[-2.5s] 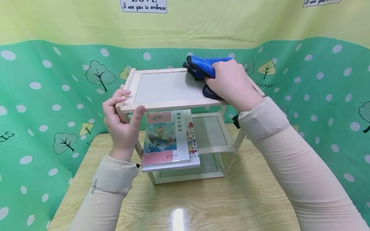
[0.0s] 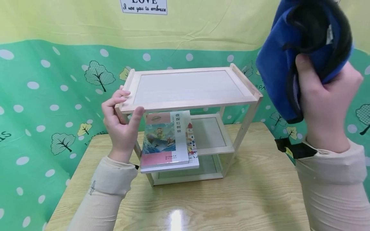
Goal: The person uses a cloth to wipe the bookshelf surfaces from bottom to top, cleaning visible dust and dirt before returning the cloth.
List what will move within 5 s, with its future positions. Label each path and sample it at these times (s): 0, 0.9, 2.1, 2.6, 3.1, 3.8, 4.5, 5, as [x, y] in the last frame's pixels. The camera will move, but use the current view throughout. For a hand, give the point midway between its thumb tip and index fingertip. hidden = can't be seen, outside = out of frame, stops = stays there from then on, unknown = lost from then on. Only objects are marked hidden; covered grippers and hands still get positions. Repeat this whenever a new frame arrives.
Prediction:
blue cloth with black trim: hidden [281, 91] hidden [260, 102] [258, 104] [256, 104] [256, 107] [256, 111]

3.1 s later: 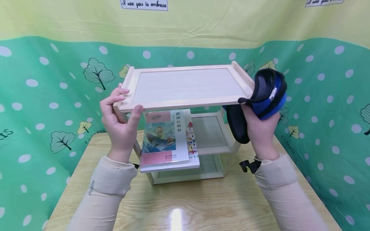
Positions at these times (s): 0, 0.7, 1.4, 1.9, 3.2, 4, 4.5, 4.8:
blue cloth with black trim: [260, 103] [259, 103] [258, 106] [258, 110] [255, 114] [254, 117] [251, 126] [248, 129]
right hand: [249, 95] [251, 94] [251, 98] [250, 101] [250, 107] [249, 111] [247, 120] [244, 125]

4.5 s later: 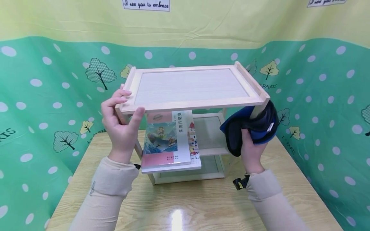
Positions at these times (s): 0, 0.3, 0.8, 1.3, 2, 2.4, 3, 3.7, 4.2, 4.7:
blue cloth with black trim: [252, 127] [250, 130] [247, 133] [246, 134] [246, 134] [246, 132] [250, 125] [252, 122] [254, 123] [257, 128]
right hand: [248, 122] [245, 127] [242, 132] [241, 133] [241, 133] [243, 130] [247, 123] [249, 119] [249, 121] [250, 130]

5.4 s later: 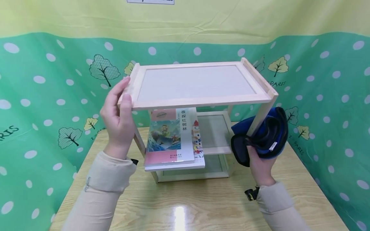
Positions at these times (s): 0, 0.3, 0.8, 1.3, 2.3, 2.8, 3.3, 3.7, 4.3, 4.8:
blue cloth with black trim: [261, 135] [261, 141] [265, 148] [265, 149] [249, 153] [246, 150] [246, 150] [245, 151] [238, 158] [235, 161]
left hand: [124, 87] [127, 91] [127, 94] stops
right hand: [254, 139] [254, 144] [260, 150] [260, 151] [240, 155] [237, 150] [237, 150] [237, 151] [233, 153] [231, 156]

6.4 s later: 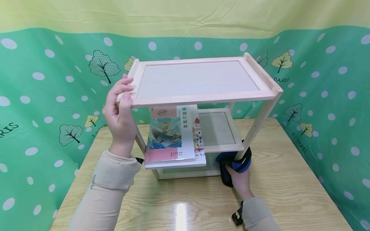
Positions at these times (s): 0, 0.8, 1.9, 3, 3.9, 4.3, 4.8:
blue cloth with black trim: [235, 164] [239, 159] [243, 152] [236, 162] stops
right hand: [229, 163] [235, 151] [237, 148] [231, 157] [234, 163] stops

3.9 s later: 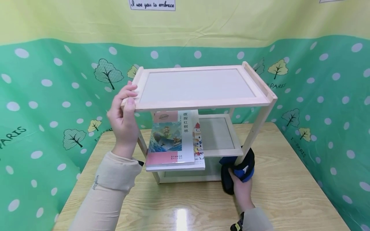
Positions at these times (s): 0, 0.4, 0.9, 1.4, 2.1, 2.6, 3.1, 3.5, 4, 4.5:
blue cloth with black trim: [238, 168] [239, 168] [238, 166] [244, 163] [262, 156] [271, 154] [272, 157] [249, 139] [227, 140] [210, 136]
right hand: [234, 167] [234, 167] [234, 165] [238, 165] [256, 158] [264, 155] [262, 157] [241, 141] [218, 139] [201, 134]

